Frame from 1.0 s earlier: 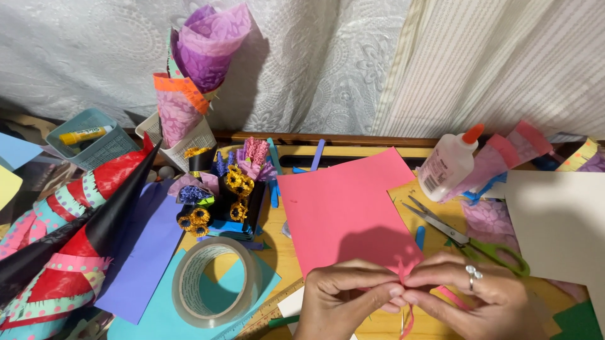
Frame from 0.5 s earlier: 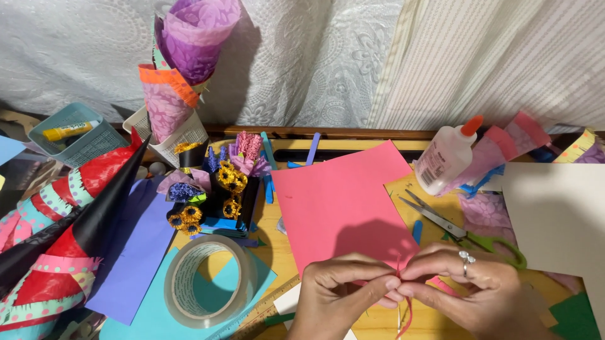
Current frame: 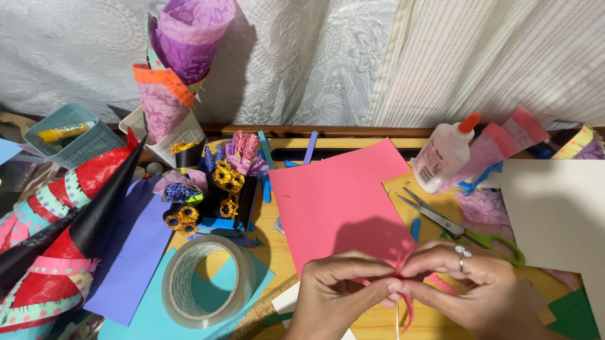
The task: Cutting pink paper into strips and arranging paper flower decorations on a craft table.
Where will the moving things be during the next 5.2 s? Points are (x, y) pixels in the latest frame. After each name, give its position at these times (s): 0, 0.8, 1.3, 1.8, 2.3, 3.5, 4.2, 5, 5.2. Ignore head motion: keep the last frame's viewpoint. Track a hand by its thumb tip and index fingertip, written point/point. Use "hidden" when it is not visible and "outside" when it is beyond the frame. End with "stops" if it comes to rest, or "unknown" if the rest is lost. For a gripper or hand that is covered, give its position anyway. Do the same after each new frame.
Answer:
folded pink paper strip: (404, 291) (404, 293) (401, 278) (408, 282) (404, 280) (417, 265) (422, 251) (458, 309) (461, 329)
large pink paper sheet: (336, 206) (336, 206) (336, 206) (336, 206) (336, 206) (336, 206) (336, 206) (335, 204) (318, 190)
thin pink paper offcut: (441, 283) (441, 283) (441, 283) (441, 283) (441, 283) (441, 283) (441, 283) (441, 283) (441, 271)
left hand: (398, 288)/(400, 273) (396, 281)/(401, 271) (395, 275)/(401, 267) (402, 275)/(403, 275) (412, 280)/(415, 267) (403, 297)/(411, 292) (395, 300)/(396, 308) (368, 311)/(370, 269) (353, 284)/(338, 251)
right hand: (395, 290)/(400, 276) (397, 295)/(402, 272) (404, 280)/(407, 267) (416, 274)/(418, 275) (411, 275)/(413, 274) (426, 233)/(422, 226) (444, 208)/(446, 201) (455, 270)/(442, 267) (447, 297)/(438, 295)

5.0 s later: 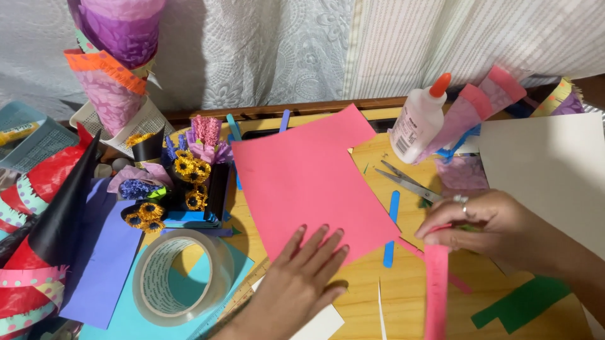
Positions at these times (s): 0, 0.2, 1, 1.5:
folded pink paper strip: (436, 279) (441, 298) (387, 292) (374, 296)
large pink paper sheet: (307, 184) (289, 172) stops
thin pink paper offcut: (423, 255) (408, 246) (431, 217) (431, 217)
left hand: (347, 290)/(348, 247) (331, 264)/(315, 232) (334, 268)/(342, 255) (378, 310)/(371, 282)
right hand: (432, 240)/(420, 239) (425, 268)/(418, 266) (373, 264)/(360, 253) (404, 151)/(437, 110)

